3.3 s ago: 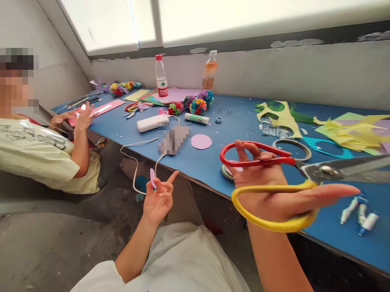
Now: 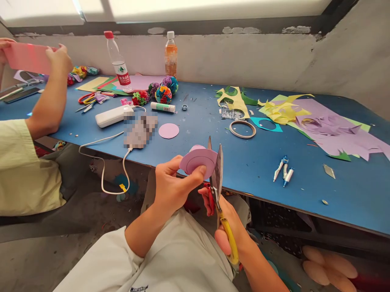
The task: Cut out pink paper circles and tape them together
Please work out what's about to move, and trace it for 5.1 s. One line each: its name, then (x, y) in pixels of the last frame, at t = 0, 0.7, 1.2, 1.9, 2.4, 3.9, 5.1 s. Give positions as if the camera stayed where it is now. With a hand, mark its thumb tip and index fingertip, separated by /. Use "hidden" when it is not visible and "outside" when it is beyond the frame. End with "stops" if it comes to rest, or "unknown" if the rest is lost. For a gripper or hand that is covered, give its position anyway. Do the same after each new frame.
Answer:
large scissors with red and yellow handles: hidden (232, 179) (248, 157) (245, 141) (238, 138) (235, 141) (236, 144)
small pink paper circle: (199, 162) (205, 136) (215, 108) (213, 101) (211, 106) (210, 109) (211, 112)
left hand: (203, 167)/(197, 177) (211, 131)/(205, 141) (224, 96)/(218, 104) (218, 90)/(211, 101) (213, 95)/(209, 105) (212, 98)/(207, 107) (212, 101)/(208, 108)

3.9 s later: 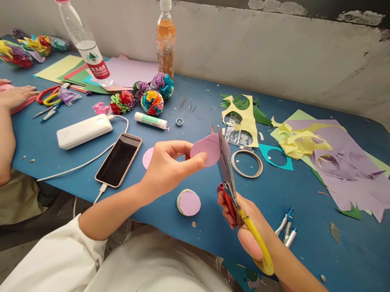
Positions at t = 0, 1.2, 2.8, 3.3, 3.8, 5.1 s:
large scissors with red and yellow handles: (233, 197) (233, 198) hidden (231, 202) (237, 187) (230, 169)
small pink paper circle: (205, 151) (207, 157) (199, 156) (202, 162) (201, 163) (192, 160)
left hand: (208, 154)/(199, 163) (208, 160)/(200, 169) (197, 155)/(191, 164) (201, 162)/(197, 169) (199, 162)/(194, 169) (128, 165)/(101, 142)

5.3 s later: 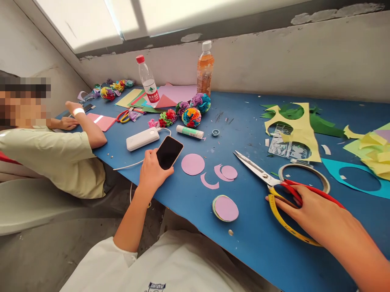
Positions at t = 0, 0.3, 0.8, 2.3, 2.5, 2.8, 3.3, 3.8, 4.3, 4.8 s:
large scissors with red and yellow handles: (275, 184) (276, 184) (275, 184) hidden hidden (274, 183) (270, 181) (278, 174) (272, 176) (273, 177)
smartphone in patterned case: (168, 154) (168, 152) (171, 159) (172, 165) (173, 170) (172, 171) (175, 157) (179, 145) (172, 150) (172, 150)
left hand: (171, 165)/(159, 149) (175, 164)/(157, 150) (178, 166)/(165, 157) (180, 175)/(162, 162) (178, 176)/(168, 160) (173, 158)/(169, 160) (179, 166)/(165, 142) (181, 159)/(175, 143) (190, 192)/(192, 192) (206, 202)/(203, 185)

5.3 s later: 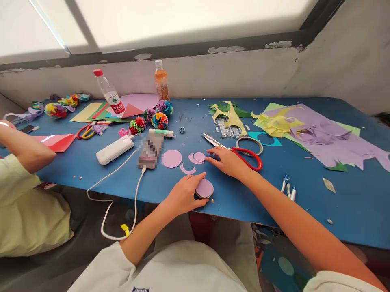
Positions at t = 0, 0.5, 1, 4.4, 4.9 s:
small pink paper circle: (199, 157) (198, 157) (198, 157) (210, 180) (218, 178)
left hand: (204, 198)/(206, 174) (203, 194)/(202, 170) (203, 194)/(202, 168) (211, 186)/(210, 179) (217, 182)/(218, 178)
right hand: (206, 157)/(206, 152) (197, 156)/(197, 151) (193, 155)/(194, 151) unknown

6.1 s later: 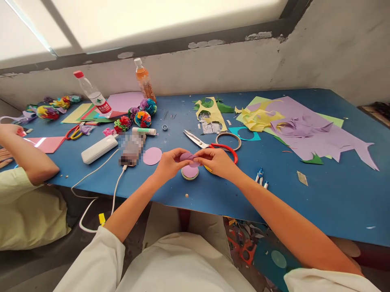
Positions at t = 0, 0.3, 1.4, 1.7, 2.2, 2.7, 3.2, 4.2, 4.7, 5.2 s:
small pink paper circle: (188, 157) (193, 153) (185, 136) (174, 140) stops
small pink paper circle: hidden (187, 154) (182, 148) (181, 148) (181, 148) hidden hidden hidden hidden hidden
thin roll of tape: (228, 141) (228, 141) (228, 141) (228, 141) (228, 142) (226, 130) (199, 148) (193, 150) (190, 141) (196, 143)
left hand: (193, 161)/(192, 156) (194, 151)/(192, 150) (176, 147)/(176, 144) (171, 151)/(170, 145) (172, 154)/(173, 148) (187, 147)/(187, 141) (194, 157)/(193, 138) (188, 145)/(190, 145) (181, 136)/(183, 139) (193, 158)/(194, 149)
right hand: (193, 158)/(192, 158) (199, 148)/(196, 149) (187, 134)/(187, 134) (176, 137)/(176, 136) (230, 136)/(236, 136) (228, 124)/(230, 126) (205, 139)/(206, 139) (200, 146)/(197, 142) (198, 152)/(198, 150) (207, 142)/(205, 149)

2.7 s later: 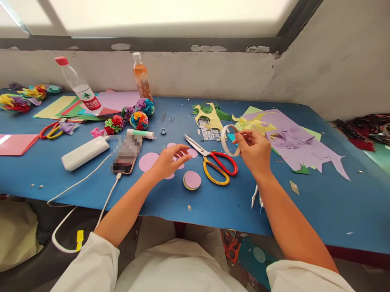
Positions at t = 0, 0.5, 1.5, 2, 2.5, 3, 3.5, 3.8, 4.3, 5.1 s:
thin roll of tape: (231, 140) (204, 158) (199, 160) (197, 150) (204, 154) stops
left hand: (191, 156)/(190, 149) (200, 169)/(199, 147) (195, 155)/(195, 154) (187, 145)/(187, 147) (200, 169)/(200, 160) (200, 169)/(201, 163) (191, 168)/(195, 169) stops
right hand: (234, 134)/(234, 136) (211, 149)/(210, 148) (208, 157)/(202, 151) (207, 164)/(204, 160) (219, 155)/(213, 160) (215, 160)/(211, 161) (210, 163)/(209, 165) (208, 162)/(205, 163) stops

